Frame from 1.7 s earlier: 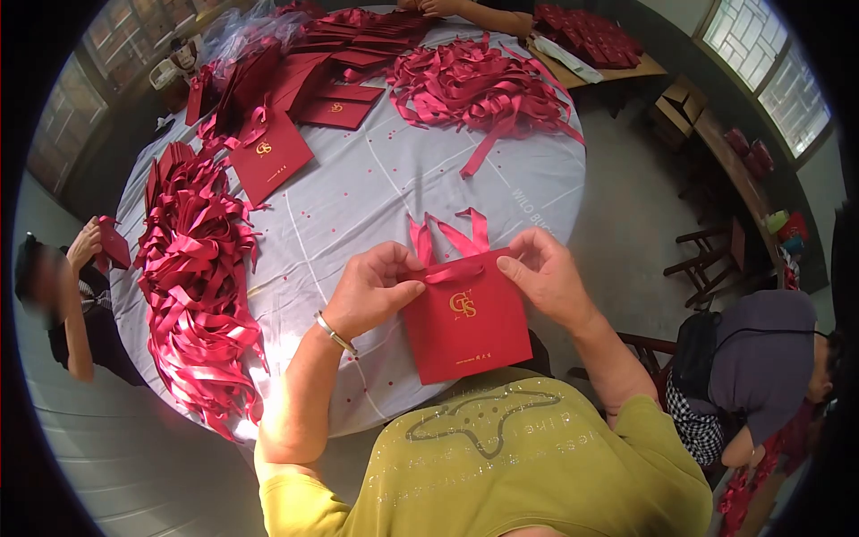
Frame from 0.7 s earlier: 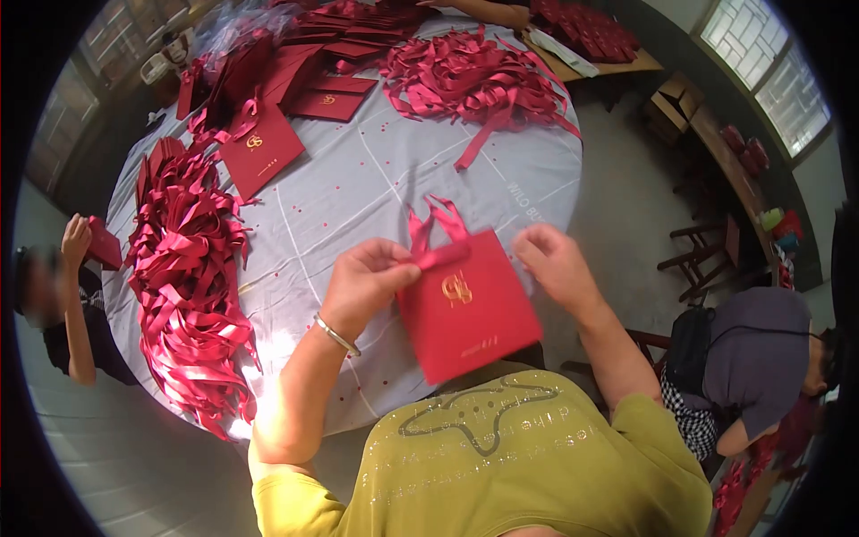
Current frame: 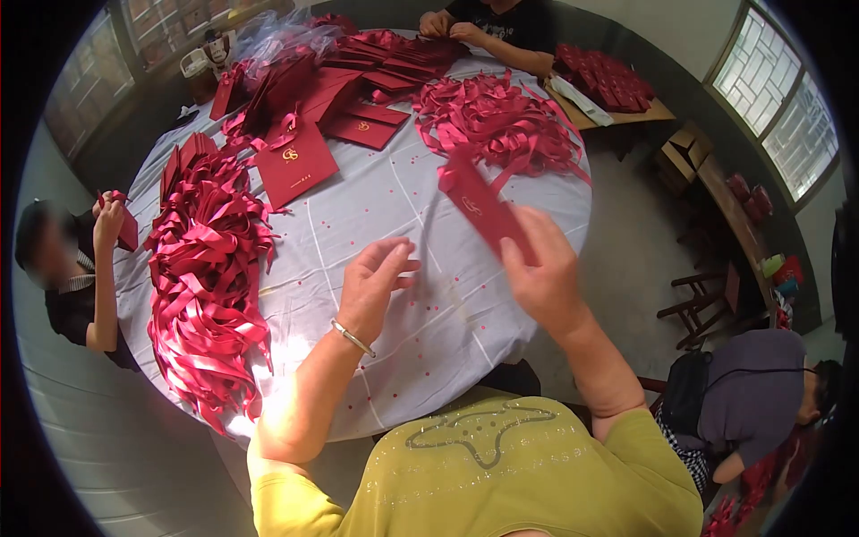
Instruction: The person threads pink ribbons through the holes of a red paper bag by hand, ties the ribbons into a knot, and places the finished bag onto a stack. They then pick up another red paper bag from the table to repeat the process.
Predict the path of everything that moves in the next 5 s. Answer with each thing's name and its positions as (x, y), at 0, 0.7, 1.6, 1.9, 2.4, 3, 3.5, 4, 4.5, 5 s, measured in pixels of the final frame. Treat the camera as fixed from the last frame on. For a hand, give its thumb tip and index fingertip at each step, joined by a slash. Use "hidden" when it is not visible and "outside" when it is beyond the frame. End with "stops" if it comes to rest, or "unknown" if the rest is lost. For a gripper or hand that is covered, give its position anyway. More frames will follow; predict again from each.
red paper bag with pink ribbon handles: (486, 212) (431, 250) (290, 157) (279, 149) (294, 143) (293, 186) (298, 185) (282, 143) stops
stack of red paper bags with ribbon handles: (295, 164) (295, 164) (295, 164) (284, 161) (283, 154) (295, 199) (302, 196) (285, 152) stops
left hand: (400, 247)/(405, 240) (377, 244)/(382, 235) (361, 233)/(358, 228) (364, 235)/(360, 227) (212, 227)/(242, 203) (263, 216)/(268, 195) (264, 211)/(274, 199) (323, 228)/(304, 218) (323, 230)/(306, 217) (326, 233)/(312, 219)
right hand: (505, 250)/(503, 218) (443, 299)/(423, 268) (317, 146)/(327, 147) (306, 136)/(307, 136) (334, 150)/(333, 150) (346, 189)/(345, 187) (333, 170)/(330, 173) (295, 146)/(304, 144) (335, 148)/(346, 135) (345, 99)/(355, 101)

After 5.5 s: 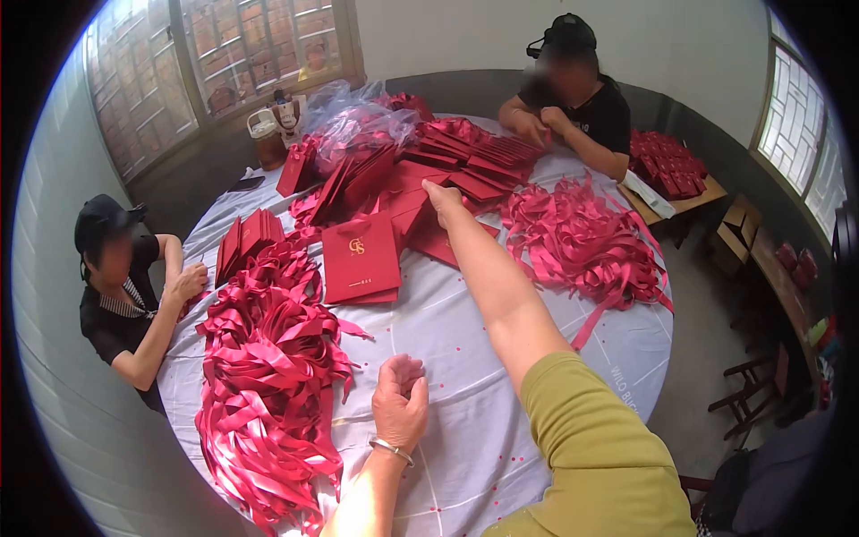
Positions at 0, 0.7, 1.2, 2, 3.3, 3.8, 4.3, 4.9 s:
left hand: (422, 379)/(407, 358) (424, 380)/(409, 358) (424, 380)/(409, 358) (423, 380)/(409, 359) (500, 409)/(490, 373) unknown
right hand: (420, 180)/(429, 189) (410, 187)/(427, 189) (425, 172)/(438, 181) (424, 184)/(424, 183) (692, 363)/(691, 369) unknown

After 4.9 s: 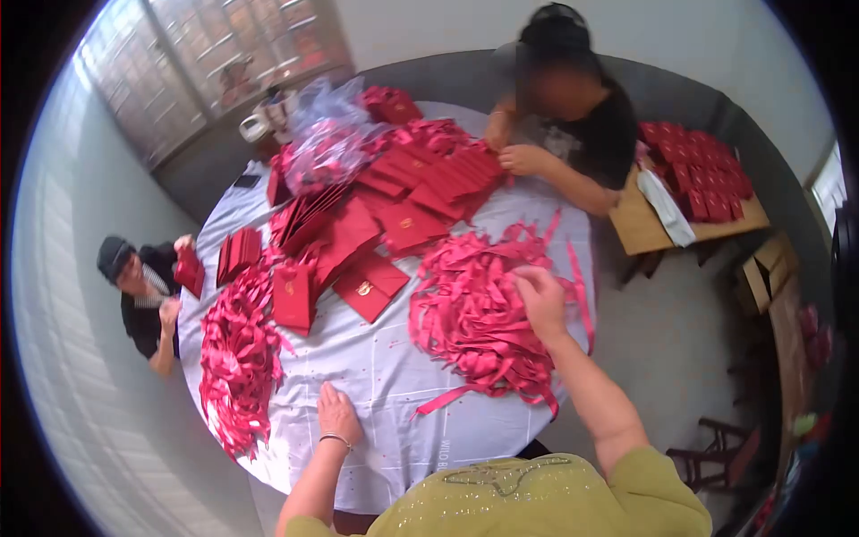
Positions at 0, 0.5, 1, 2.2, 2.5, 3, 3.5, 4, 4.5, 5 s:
bunch of flat red paper bags: (348, 231) (348, 231) (348, 231) (341, 228) (340, 229) (361, 203) (378, 223) (359, 389) (348, 446) (375, 444)
right hand: (518, 283)/(516, 276) (357, 243)/(370, 242) (348, 236)/(357, 234) (335, 236)/(360, 226) (340, 236)/(362, 230) (361, 205)/(383, 194) (387, 217)/(403, 196) (366, 394)/(378, 370) (397, 506)/(385, 443) (399, 455)/(399, 430)

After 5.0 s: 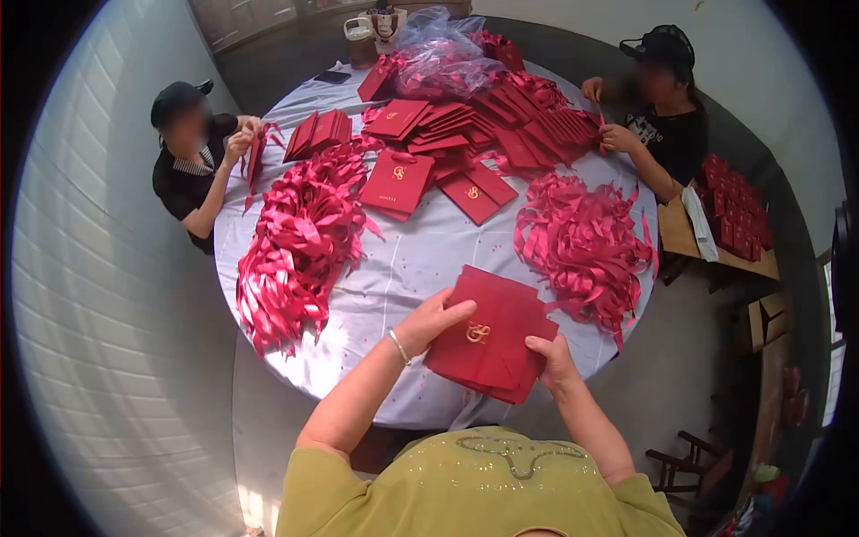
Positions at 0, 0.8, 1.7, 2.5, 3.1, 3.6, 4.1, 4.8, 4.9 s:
bunch of flat red paper bags: (490, 333) (471, 284) (470, 283) (470, 285) (479, 281) (470, 297) (476, 315) (469, 337) (468, 341)
small bunch of flat red paper bags: (450, 162) (450, 162) (453, 155) (487, 143) (442, 184) (443, 278) (475, 291) (475, 275) (473, 275)
left hand: (470, 303)/(475, 296) (394, 205)/(394, 180) (458, 179)/(448, 164) (487, 125)/(478, 125) (414, 165)/(413, 168) (447, 279)/(442, 269) (479, 276)/(463, 246) (455, 294)/(449, 260) (456, 296)/(445, 251)
right hand: (529, 340)/(522, 317) (496, 305)/(509, 289) (489, 307)/(502, 296) (488, 310)/(501, 296) (493, 301)/(503, 290) (481, 304)/(495, 292) (489, 304)/(492, 300) (474, 325)/(505, 314) (472, 329)/(505, 317)

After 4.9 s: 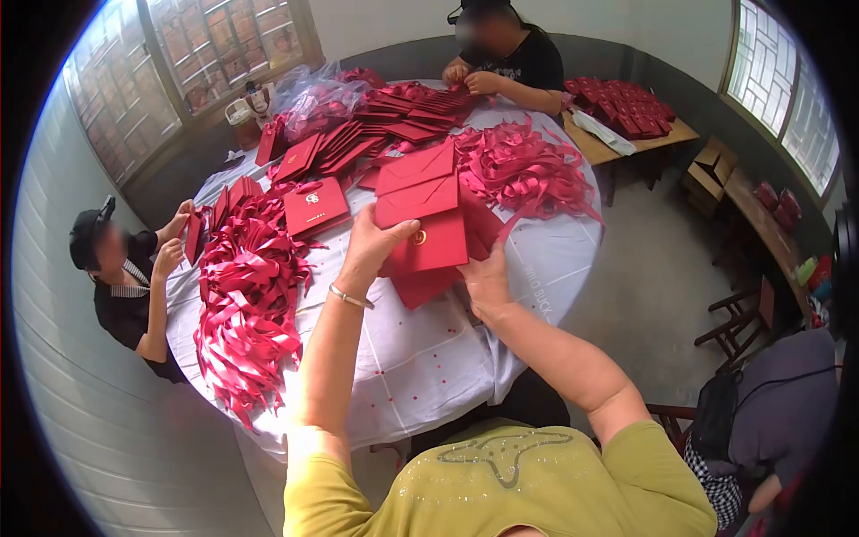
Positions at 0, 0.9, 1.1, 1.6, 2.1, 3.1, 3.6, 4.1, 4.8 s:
bunch of flat red paper bags: (452, 262) (450, 248) (449, 228) (465, 286) (473, 259) (464, 233) stops
small bunch of flat red paper bags: (421, 205) (411, 216) (406, 181) (478, 229) (457, 213) (453, 197) (425, 195) stops
flat red paper bag with gold logo: hidden hidden hidden hidden (460, 278) (429, 290) (438, 297) (440, 286) (451, 316)
left hand: (414, 224)/(384, 200) (396, 206)/(410, 192) (386, 181)/(403, 158) (466, 257)/(487, 243) (443, 268)/(427, 222) (395, 259)/(397, 257) (411, 262)/(414, 260) (409, 266)/(400, 266) (427, 291)/(438, 289)
right hand: (450, 248)/(475, 230) (461, 253)/(470, 243) (465, 235)/(476, 229) (524, 234)/(512, 228) (518, 255)/(518, 246) (497, 187)/(509, 187) (467, 285)/(479, 260) (465, 279)/(470, 272) (491, 271)/(466, 262)

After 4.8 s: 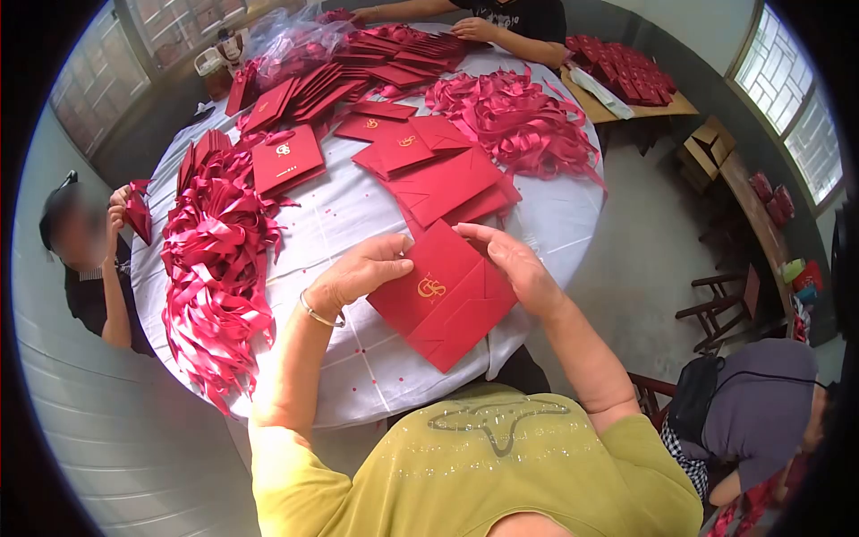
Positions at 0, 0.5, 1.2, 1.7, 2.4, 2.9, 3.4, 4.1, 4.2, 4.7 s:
flat red paper bag with gold logo: (442, 295) (435, 316) (435, 320) (435, 319) (438, 323) (444, 334) (444, 336) (441, 344) (441, 347) (448, 360)
pink satin ribbon: (523, 195) (523, 195) (523, 195) (521, 208) (508, 230) (505, 239) (502, 240) (502, 252) (497, 266) (495, 296)
left hand: (414, 264)/(426, 261) (412, 275)/(422, 277) (424, 274)/(422, 276) (422, 274)/(421, 276) (424, 281)/(435, 279) (438, 296)/(449, 289) (441, 298)/(452, 292) (440, 302)/(452, 294) (443, 306)/(454, 295) (468, 327)/(458, 316)
right hand: (491, 246)/(461, 231) (514, 215)/(514, 203) (548, 168)/(548, 165) (526, 222)/(527, 211) (479, 280)/(480, 265) (472, 299)/(471, 289) (465, 294)/(464, 288) (455, 296)/(458, 294) (454, 301)/(456, 299) (476, 303)/(467, 297)

